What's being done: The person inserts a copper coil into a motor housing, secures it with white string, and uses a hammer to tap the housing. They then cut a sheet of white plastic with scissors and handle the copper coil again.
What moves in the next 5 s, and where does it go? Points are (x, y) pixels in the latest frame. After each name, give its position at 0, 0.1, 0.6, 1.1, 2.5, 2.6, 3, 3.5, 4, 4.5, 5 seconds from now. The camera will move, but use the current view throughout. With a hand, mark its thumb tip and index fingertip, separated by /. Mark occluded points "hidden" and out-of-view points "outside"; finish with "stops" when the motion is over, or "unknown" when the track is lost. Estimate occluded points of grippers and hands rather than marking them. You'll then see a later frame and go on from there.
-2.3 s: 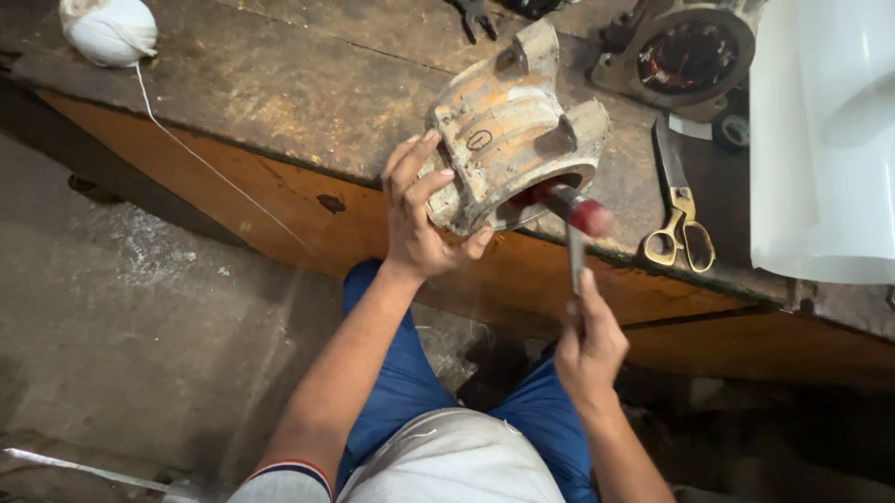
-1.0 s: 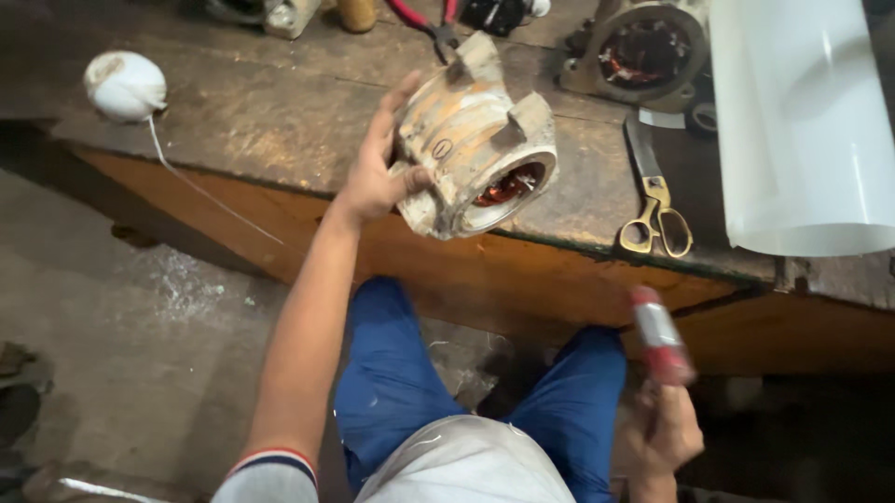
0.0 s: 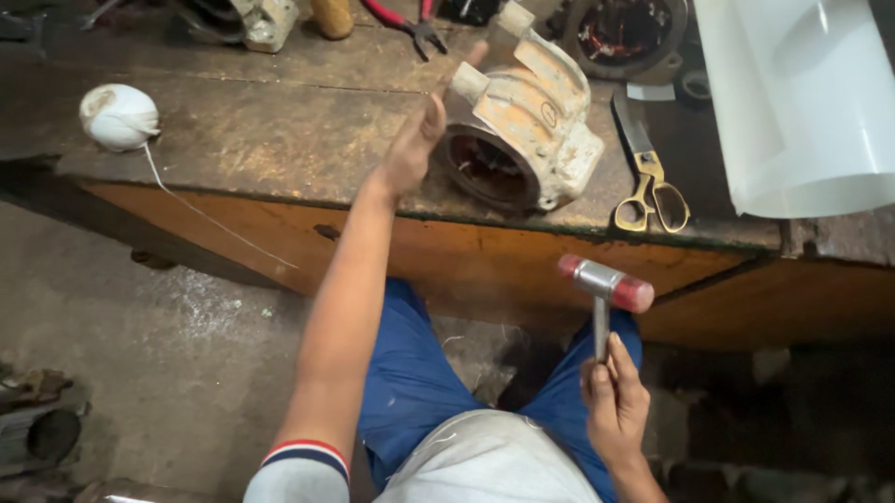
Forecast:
beige metal motor housing: (520, 119) (539, 126) (540, 130) (545, 137) (519, 132) (526, 122) (527, 125) (522, 129) (524, 127) (519, 127) (524, 121)
red-tipped mallet with metal handle: (601, 319) (602, 307) (567, 262) (605, 267) (589, 250) (569, 241) (525, 220) (543, 233) (518, 217) (540, 222) (519, 214)
left hand: (435, 108)/(477, 52) (469, 141)/(484, 85) (504, 206)/(470, 129) (526, 119)/(534, 112) (449, 61)/(466, 88) (448, 66)/(461, 70) (451, 60)/(470, 96) (445, 55)/(461, 93) (445, 56)/(465, 93) (439, 53)/(460, 82) (439, 52)/(455, 89)
right hand: (597, 373)/(615, 336) (597, 362)/(612, 324) (563, 325)/(574, 285) (593, 338)/(609, 298) (556, 303)/(578, 267) (544, 296)/(571, 266) (509, 283)/(530, 242) (526, 285)/(540, 247) (505, 283)/(523, 242) (513, 282)/(535, 244) (505, 278)/(526, 237)

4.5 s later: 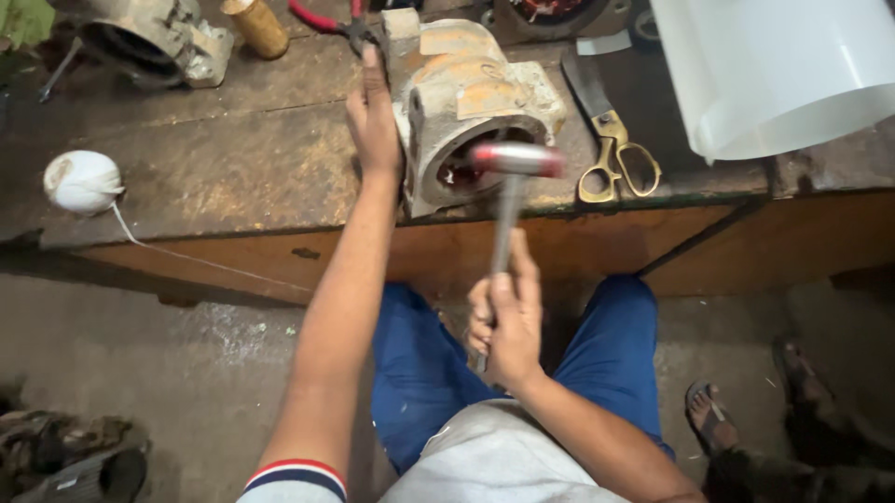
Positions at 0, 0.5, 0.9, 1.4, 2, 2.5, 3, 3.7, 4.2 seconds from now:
beige metal motor housing: (473, 115) (477, 107) (466, 117) (478, 105) (472, 109) (434, 118) (407, 137) (413, 146) (415, 141)
red-tipped mallet with metal handle: (508, 212) (483, 209) (485, 212) (565, 218) (529, 215) (618, 209) (587, 121) (586, 132) (587, 130)
left hand: (368, 58)/(404, 81) (369, 57)/(401, 89) (363, 58)/(398, 68) (368, 61)/(396, 96) (364, 60)/(392, 82) (457, 182)/(379, 128) (372, 168)/(304, 114) (363, 174)/(315, 139) (381, 169)/(316, 136)
right hand: (489, 280)/(508, 235) (479, 278)/(497, 230) (484, 282)/(495, 237) (533, 278)/(569, 242) (519, 277)/(542, 233) (620, 283)/(631, 241) (639, 163)/(619, 136) (639, 165)/(613, 128) (648, 170)/(616, 132)

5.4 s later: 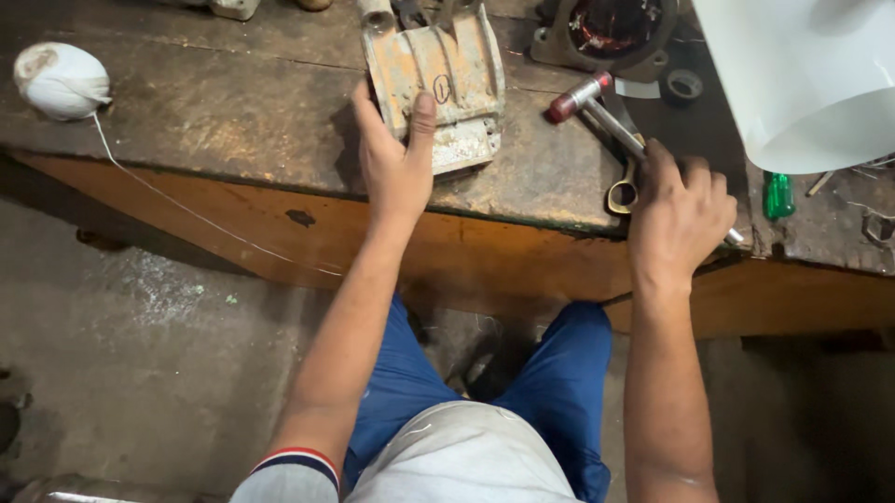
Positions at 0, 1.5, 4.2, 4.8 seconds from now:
beige metal motor housing: (436, 81) (425, 135) (407, 151) (407, 151)
red-tipped mallet with metal handle: (624, 140) (646, 164) stops
large white plastic sheet: (800, 81) (800, 81) outside outside
left hand: (422, 106)/(370, 77) (383, 85)/(403, 86) outside outside
right hand: (651, 171)/(651, 149) (467, 174)/(476, 152) outside unknown

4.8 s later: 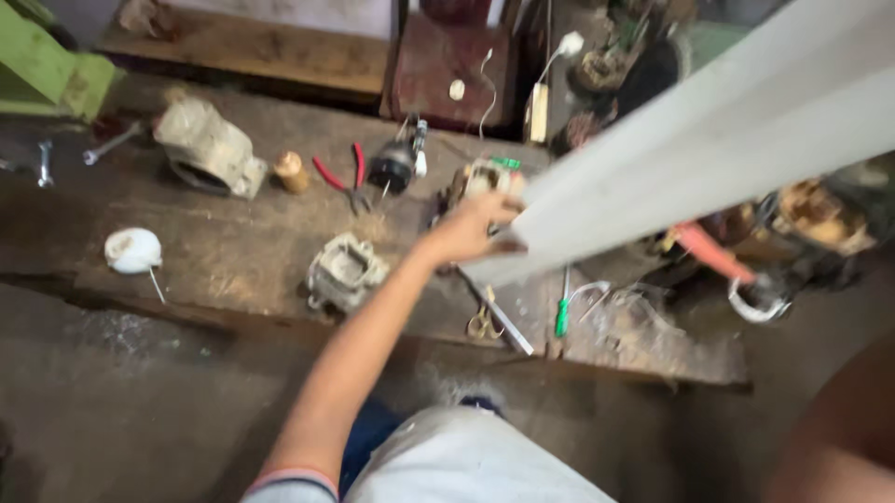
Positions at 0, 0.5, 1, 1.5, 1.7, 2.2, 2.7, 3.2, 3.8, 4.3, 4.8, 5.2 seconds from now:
brass-handled scissors: (484, 310) (484, 310) (484, 310) (484, 310) (484, 310) (484, 310) (484, 310) (484, 310) (484, 310) (484, 310) (484, 310) (508, 279)
large white plastic sheet: (699, 147) (595, 131) (539, 115) (516, 98) (503, 115) (492, 126) (473, 124) (449, 186) (420, 192) (433, 171) (456, 171) (456, 174)
small white plastic piece: (506, 256) (506, 256) (506, 256) (506, 256) (506, 256) (506, 256) (506, 256) (570, 340) (400, 290) (401, 294) (408, 299) (399, 298)
left hand: (525, 246)/(530, 216) (498, 202)/(495, 195) (466, 112)/(472, 103) (475, 168)/(471, 161) (446, 152)/(443, 147) (431, 214)/(430, 210) (400, 211)/(391, 198) (367, 275)/(357, 275) (357, 291)/(366, 283) (384, 304)/(391, 294) (387, 303)/(385, 293) (381, 299)/(379, 292)

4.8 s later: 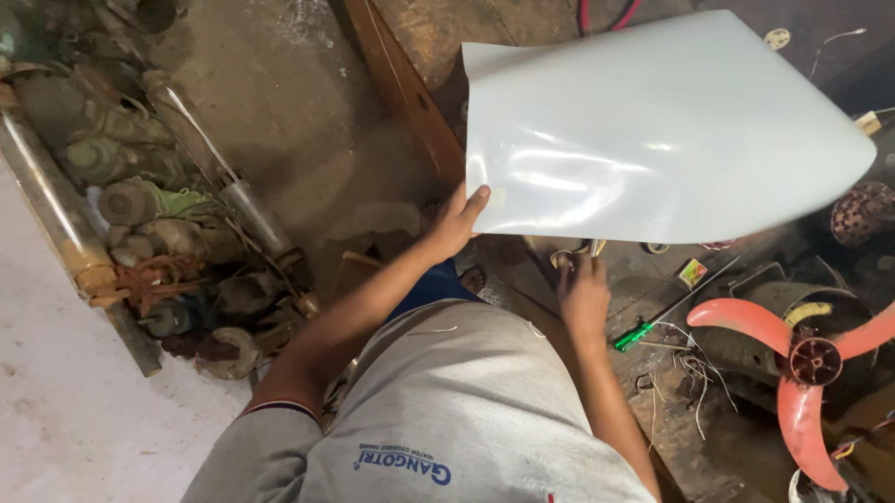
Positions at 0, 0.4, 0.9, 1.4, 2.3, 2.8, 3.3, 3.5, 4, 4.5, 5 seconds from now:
brass-handled scissors: (579, 254) (581, 258) (546, 301) (506, 271) (503, 264) (507, 250) (504, 253) (502, 254) (500, 259) (499, 248) (500, 238)
large white plastic sheet: (657, 137) (655, 140) (644, 137) (646, 138) (641, 130) (642, 126) (633, 129) (631, 130) (627, 141) (628, 144) (626, 152)
small white plastic piece: (494, 197) (489, 189) (492, 186) (495, 189) (493, 191) (495, 190) (490, 119) (487, 135) (484, 155) (486, 171) (488, 194)
left hand: (483, 190)/(485, 178) (482, 183)/(483, 173) (483, 179)/(490, 179) (484, 185)/(487, 175) (483, 187)/(492, 188) (482, 184)/(490, 178) (477, 113)/(478, 104) (471, 130)/(468, 119) (470, 154)/(464, 141) (472, 172)/(470, 163) (478, 193)/(474, 183)
right hand: (565, 256)/(571, 254) (569, 272)/(587, 273) (549, 334)/(545, 337) (503, 310)/(495, 320) (494, 294)/(498, 311) (493, 279)/(502, 297) (492, 289)/(501, 306) (492, 285)/(500, 305) (488, 291)/(498, 308) (488, 279)/(494, 294) (492, 264)/(488, 281)

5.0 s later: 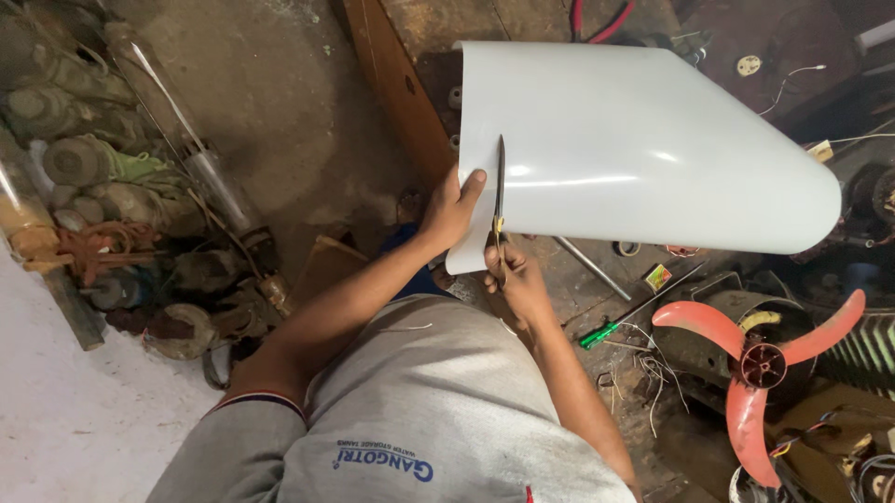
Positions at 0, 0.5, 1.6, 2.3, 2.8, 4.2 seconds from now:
brass-handled scissors: (499, 224) (500, 220) (505, 219) (500, 213) (503, 190) (499, 155)
large white plastic sheet: (636, 147) (648, 153) (653, 163) (642, 158) (644, 156) (633, 152)
small white plastic piece: (488, 179) (487, 188) (503, 106) (492, 113) (493, 117) (492, 64)
left hand: (482, 174)/(477, 165) (480, 182)/(475, 177) (493, 98)/(488, 93) (486, 105)/(477, 100) (485, 109)/(478, 105) (481, 54)/(475, 51)
right hand: (489, 249)/(483, 266) (489, 240)/(486, 263) (484, 246)/(495, 268) (485, 237)/(494, 266) (485, 211)/(493, 240) (477, 178)/(490, 207)

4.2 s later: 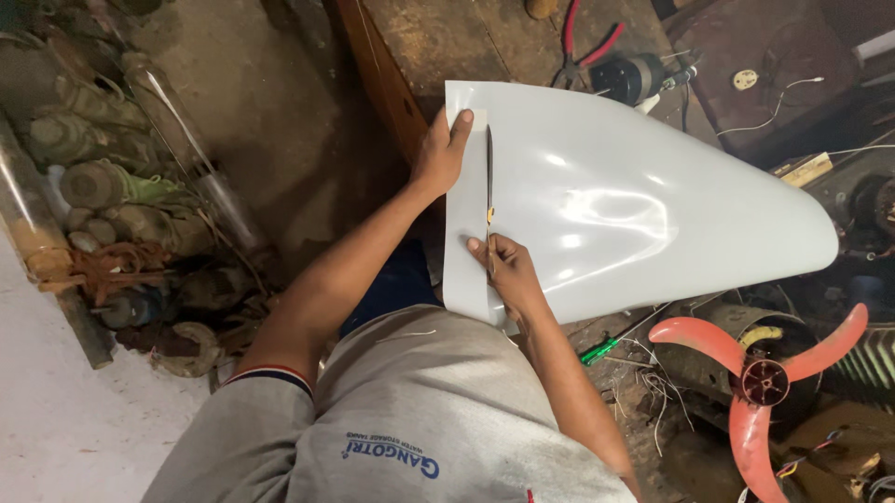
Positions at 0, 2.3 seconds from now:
brass-handled scissors: (489, 215) (622, 328)
right hand: (469, 239)/(482, 266) (594, 337)/(592, 362)

